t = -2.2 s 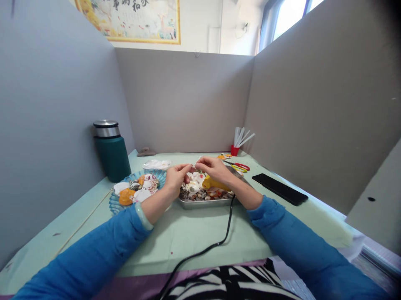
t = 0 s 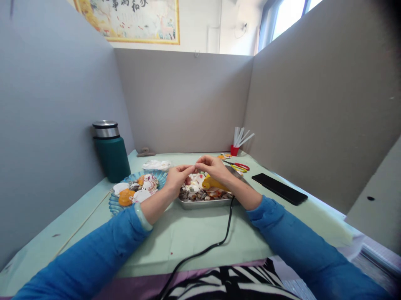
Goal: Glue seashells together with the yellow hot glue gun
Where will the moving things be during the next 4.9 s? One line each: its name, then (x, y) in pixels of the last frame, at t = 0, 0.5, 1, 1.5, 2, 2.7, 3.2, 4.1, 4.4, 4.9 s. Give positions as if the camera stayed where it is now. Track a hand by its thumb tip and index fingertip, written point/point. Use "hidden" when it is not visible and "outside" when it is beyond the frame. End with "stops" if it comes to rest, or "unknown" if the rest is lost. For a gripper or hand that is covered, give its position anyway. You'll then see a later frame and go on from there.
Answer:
left hand: (196, 166)/(197, 169) (198, 168)/(197, 168) (198, 169)/(196, 169) (192, 165)/(190, 165) (192, 165)/(189, 165) (192, 165)/(189, 166) (192, 165)/(189, 166) (194, 167)/(193, 166) stops
right hand: (196, 165)/(197, 167) (197, 164)/(198, 167) (196, 165)/(197, 167) (199, 166)/(199, 170) (197, 198)/(194, 201) unknown

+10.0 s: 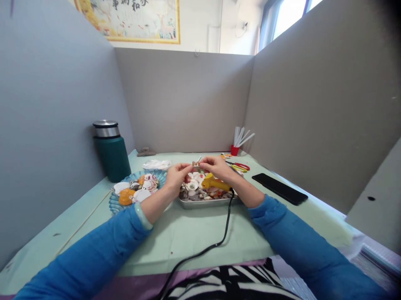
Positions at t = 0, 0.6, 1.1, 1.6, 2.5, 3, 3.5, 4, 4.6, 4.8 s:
yellow hot glue gun: (214, 182) (211, 181) (215, 169) (214, 155) (214, 158) (214, 158) (214, 159) (214, 159) (209, 181) (209, 184)
right hand: (202, 165)/(201, 168) (211, 189)/(212, 176) (213, 174)/(211, 167) (215, 167)/(213, 165) (216, 170)/(214, 168) (215, 171)/(213, 169) (216, 171)/(214, 168) (217, 171)/(214, 168) (210, 186)/(210, 179) (207, 176)/(209, 175)

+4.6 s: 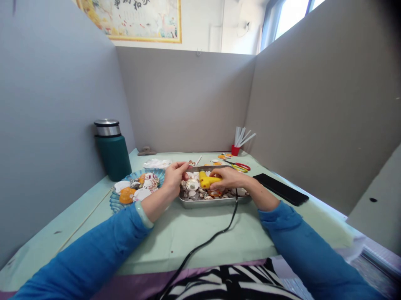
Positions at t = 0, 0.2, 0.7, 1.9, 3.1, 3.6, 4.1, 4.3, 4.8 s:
yellow hot glue gun: (209, 181) (209, 184) (209, 184) (209, 184) (209, 184) (209, 184) (208, 183) (211, 176) (223, 158)
small brownish seashell piece: (190, 163) (194, 163) (197, 165) (196, 165) (140, 179) (135, 182) hidden hidden hidden
left hand: (191, 163)/(189, 165) (194, 164)/(192, 165) (197, 164)/(195, 167) (196, 166)/(195, 168) (144, 180)/(144, 178) (143, 179)/(141, 178) (163, 164)/(157, 173) (174, 172)/(173, 173) (189, 194)/(193, 194)
right hand: (211, 186)/(211, 179) (208, 176)/(209, 175) (203, 169)/(203, 172) (204, 168)/(205, 172) (203, 170)/(205, 175) (204, 169)/(206, 174) (213, 191)/(210, 180) (213, 182)/(211, 177) (214, 167)/(214, 164)

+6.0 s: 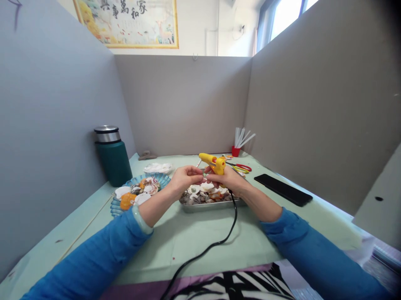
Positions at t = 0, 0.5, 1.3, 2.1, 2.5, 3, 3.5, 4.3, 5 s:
yellow hot glue gun: (214, 163) (216, 163) (217, 164) (216, 164) (216, 164) (216, 164) (214, 165) (213, 172) (214, 178)
small gray and white seashell: hidden hidden hidden hidden hidden hidden (206, 177) (196, 171) (194, 169)
left hand: (207, 177)/(202, 174) (209, 179)/(205, 179) (192, 197)/(194, 197) (193, 189)/(197, 189) (193, 199)/(198, 201) (197, 188)/(199, 189) (205, 182)/(204, 181) (196, 172)/(195, 173) (195, 170)/(193, 170)
right hand: (207, 178)/(206, 172) (208, 177)/(206, 172) (209, 175)/(209, 171) (208, 175)/(209, 172) (208, 176)/(209, 172) (208, 176)/(208, 173) (207, 179)/(206, 175) (216, 182)/(214, 180) (221, 185)/(215, 184)

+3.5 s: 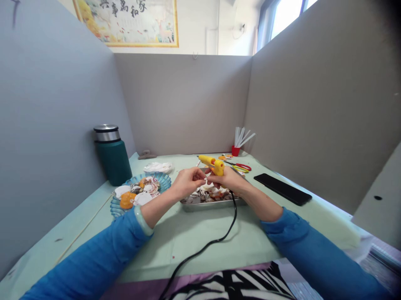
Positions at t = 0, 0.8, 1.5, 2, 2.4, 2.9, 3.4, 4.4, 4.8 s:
yellow hot glue gun: (214, 164) (214, 171) (214, 177) (217, 161) (220, 159) (219, 159) (222, 158) (222, 164) (222, 164)
small gray and white seashell: (206, 177) (196, 170) (194, 168) (206, 173) (207, 174) (206, 173) (200, 170) stops
left hand: (205, 181)/(204, 180) (196, 171)/(195, 172) (195, 169)/(193, 170) (207, 176)/(206, 176) (208, 175)/(207, 174) (208, 175)/(207, 175) (201, 170)/(198, 171) stops
right hand: (207, 178)/(206, 174) (216, 181)/(214, 179) (221, 184)/(215, 183) (210, 174)/(207, 169) (211, 173)/(209, 168) (210, 173)/(207, 170) (214, 168)/(211, 165) (217, 175)/(219, 176) (217, 175)/(219, 177)

